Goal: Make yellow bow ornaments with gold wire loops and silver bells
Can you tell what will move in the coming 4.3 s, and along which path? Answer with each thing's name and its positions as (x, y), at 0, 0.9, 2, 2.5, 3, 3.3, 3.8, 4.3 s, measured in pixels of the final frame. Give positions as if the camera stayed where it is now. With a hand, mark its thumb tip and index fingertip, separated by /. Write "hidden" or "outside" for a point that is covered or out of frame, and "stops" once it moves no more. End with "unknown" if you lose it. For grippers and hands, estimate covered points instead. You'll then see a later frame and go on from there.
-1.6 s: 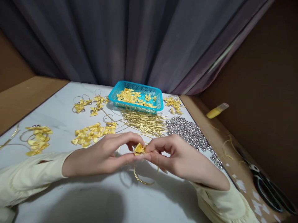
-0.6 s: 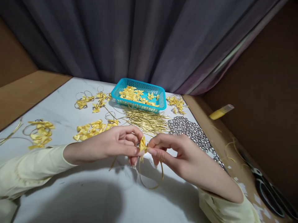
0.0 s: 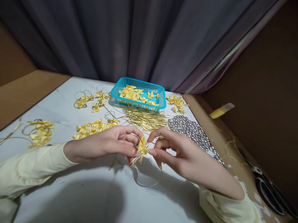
yellow bow ornament with gold loop and silver bell: (142, 149) (144, 149) (145, 149) (144, 152) (143, 151) (143, 151) (142, 152) (140, 158)
left hand: (140, 153)/(145, 143) (141, 150)/(144, 140) (143, 150)/(153, 135) (142, 151)/(145, 150) (142, 149)/(144, 149) (141, 149)/(143, 148) (142, 151)/(142, 149) (143, 157)/(142, 154)
right hand: (150, 151)/(149, 147) (152, 152)/(155, 164) (153, 152)/(150, 158) (156, 148)/(156, 145) (157, 146)/(154, 145) (158, 148)/(151, 148) (150, 151)/(147, 150) (151, 152)/(149, 156)

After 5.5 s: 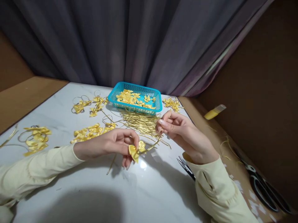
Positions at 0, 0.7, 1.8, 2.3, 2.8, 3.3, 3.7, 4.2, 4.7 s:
yellow bow ornament with gold loop and silver bell: (137, 151) (135, 150) (128, 156) (124, 156) (118, 148) (135, 165) (121, 166) (120, 166) (120, 169)
left hand: (137, 151)/(136, 148) (141, 152)/(130, 144) (137, 148)/(137, 156) (134, 152)/(129, 161) (131, 141)/(123, 151) (139, 148)/(141, 145) (140, 152)/(136, 159) (136, 152)/(135, 159) (139, 148)/(138, 157)
right hand: (159, 122)/(166, 125) (147, 133)/(154, 134) (145, 142)/(148, 145) (150, 151)/(151, 163) (160, 142)/(163, 153) (145, 150)/(146, 160) (147, 155)/(146, 167) (145, 162)/(150, 171) (145, 151)/(155, 155)

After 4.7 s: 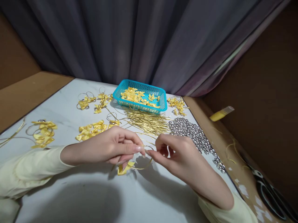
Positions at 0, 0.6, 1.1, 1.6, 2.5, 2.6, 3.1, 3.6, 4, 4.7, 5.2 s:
yellow bow ornament with gold loop and silver bell: (125, 168) (119, 176) (122, 175) (121, 179) (124, 178) (124, 179) (124, 177) (122, 180) (121, 179) (124, 174) (124, 176)
left hand: (144, 148)/(143, 157) (142, 149)/(141, 159) (145, 154)/(145, 164) (145, 156)/(146, 165) (147, 156)/(147, 165) (146, 156)/(146, 165) (147, 157)/(144, 166) (143, 152)/(140, 161) (143, 153)/(140, 162) (146, 161)/(141, 166) (145, 163)/(142, 168)
right hand: (150, 151)/(160, 156) (151, 151)/(148, 146) (149, 152)/(150, 140) (163, 161)/(151, 168) (165, 166)/(150, 166) (163, 166)/(150, 166) (159, 164)/(152, 167) (147, 159)/(142, 157) (147, 158)/(147, 167) (148, 160)/(144, 168) (149, 160)/(143, 168)

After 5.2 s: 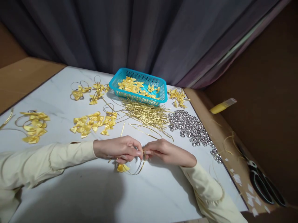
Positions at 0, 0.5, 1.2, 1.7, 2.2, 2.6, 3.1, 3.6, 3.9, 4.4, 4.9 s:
yellow bow ornament with gold loop and silver bell: (123, 167) (123, 167) (124, 168) (122, 178) (120, 169) (120, 167) (122, 165) (123, 161) (125, 158) (131, 154) (132, 151)
left hand: (144, 155)/(141, 159) (145, 153)/(141, 159) (147, 151)/(143, 158) (147, 161)/(143, 168) (146, 159)/(143, 166) (145, 159)/(143, 166) (144, 158)/(142, 164) (144, 149)/(142, 158) (144, 144)/(141, 150) (137, 143)/(136, 151) (137, 141)/(139, 146)
right hand: (148, 152)/(142, 159) (146, 154)/(143, 161) (147, 152)/(144, 159) (146, 149)/(146, 152) (149, 159)/(142, 156) (151, 157)/(152, 160) (154, 155)/(153, 163) (155, 152)/(151, 158) (151, 147)/(149, 154) (147, 147)/(144, 154) (143, 143)/(140, 146)

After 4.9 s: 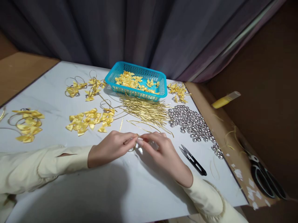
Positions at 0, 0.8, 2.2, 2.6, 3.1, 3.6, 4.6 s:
yellow bow ornament with gold loop and silver bell: (130, 148) (130, 149) (129, 149) (123, 151) (124, 153) (124, 154) (135, 147)
left hand: (135, 138)/(137, 143) (135, 139)/(136, 144) (138, 140)/(144, 140) (140, 136)/(143, 136) (134, 139)/(134, 142) stops
right hand: (141, 140)/(138, 143) (141, 143)/(141, 149) (146, 147)/(146, 152) (145, 146)/(145, 152) (144, 146)/(143, 152) (143, 147)/(143, 154) (141, 146)/(140, 153)

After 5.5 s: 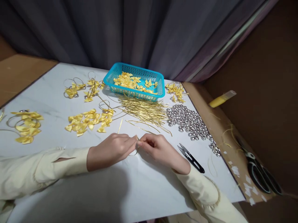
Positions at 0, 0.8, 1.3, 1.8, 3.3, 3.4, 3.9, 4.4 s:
yellow bow ornament with gold loop and silver bell: (134, 149) (133, 157) (139, 148) (139, 143) (147, 146) (147, 146) (149, 150) (148, 155)
left hand: (137, 143)/(136, 145) (131, 147)/(125, 152) (132, 145)/(132, 153) (131, 143)/(128, 150) (145, 151)/(145, 141) (145, 151)/(144, 142) (143, 157)/(149, 150) (147, 153)/(147, 158)
right hand: (139, 142)/(141, 150) (147, 145)/(140, 149) (156, 140)/(144, 141) (148, 133)/(144, 135) (165, 128)/(162, 128) (166, 127)/(163, 127) (165, 126)/(162, 125) (149, 133)/(144, 130)

